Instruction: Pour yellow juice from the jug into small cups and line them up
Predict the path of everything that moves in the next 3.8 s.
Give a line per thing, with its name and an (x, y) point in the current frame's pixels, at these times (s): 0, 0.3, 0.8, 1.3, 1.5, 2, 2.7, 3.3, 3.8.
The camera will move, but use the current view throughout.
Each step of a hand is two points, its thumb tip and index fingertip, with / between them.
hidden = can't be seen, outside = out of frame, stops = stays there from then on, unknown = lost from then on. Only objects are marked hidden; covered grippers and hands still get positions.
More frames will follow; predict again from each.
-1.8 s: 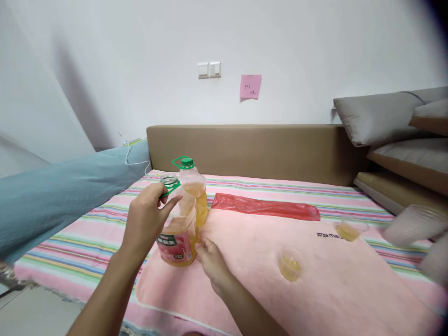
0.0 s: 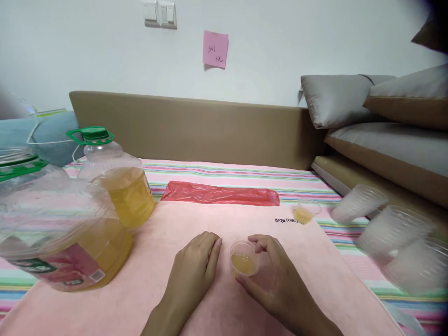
small clear cup of juice: (244, 259) (244, 259) (267, 222) (284, 207) (284, 208) (284, 210) (285, 209) (284, 209) (284, 205)
left hand: (218, 243)/(219, 254) (218, 242)/(220, 253) (225, 246)/(225, 258) (224, 246)/(225, 258) (225, 247)/(226, 258) (227, 249)/(228, 260) (227, 250)/(228, 263) stops
right hand: (242, 273)/(253, 244) (245, 270)/(254, 245) (267, 219)/(282, 213) (280, 198)/(296, 196) (279, 201)/(294, 198) (281, 206)/(294, 191) (280, 206)/(295, 189) (280, 208)/(293, 189) (305, 194)/(301, 194)

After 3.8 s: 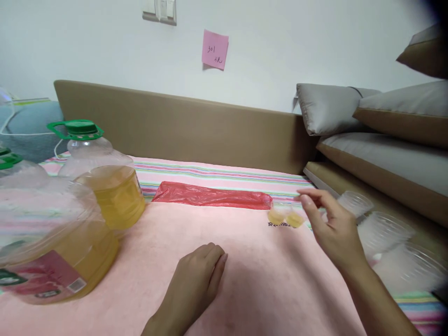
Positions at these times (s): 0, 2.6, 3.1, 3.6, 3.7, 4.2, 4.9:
stack of clear plastic cups: (407, 271) (407, 271) (409, 263) (409, 259) (365, 244) (259, 250) (255, 253)
right hand: (301, 200)/(297, 200) (418, 260)/outside (381, 258)/(431, 257) (372, 257)/(428, 245) (336, 252)/(376, 233) (250, 264)/(270, 237) (249, 268)/(266, 239)

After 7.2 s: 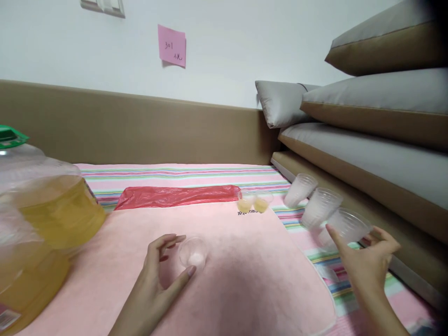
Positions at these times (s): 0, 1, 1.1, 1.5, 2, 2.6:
stack of clear plastic cups: (343, 231) (340, 233) (333, 239) (333, 239) (333, 239) hidden
left hand: (188, 262)/(175, 238) (190, 266)/(178, 238) (190, 269)/(180, 239) (190, 272)/(184, 240) (149, 271)/(155, 283) unknown

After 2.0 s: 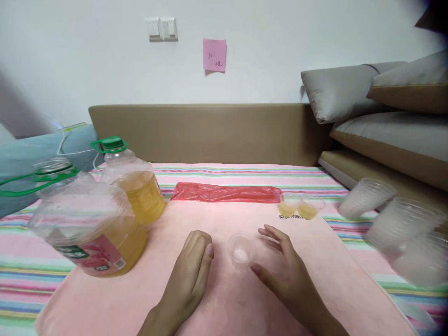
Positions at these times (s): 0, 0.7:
right hand: (254, 260)/(267, 229) (267, 245)/(265, 232)

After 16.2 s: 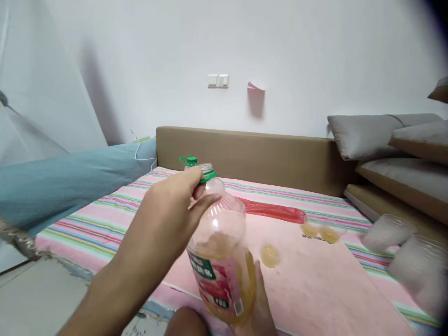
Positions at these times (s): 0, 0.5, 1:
uncapped juice jug with pink label: (220, 252) (178, 203) (178, 212)
left hand: (213, 194)/(192, 203) (179, 184)/(165, 189) (182, 189)/(170, 193)

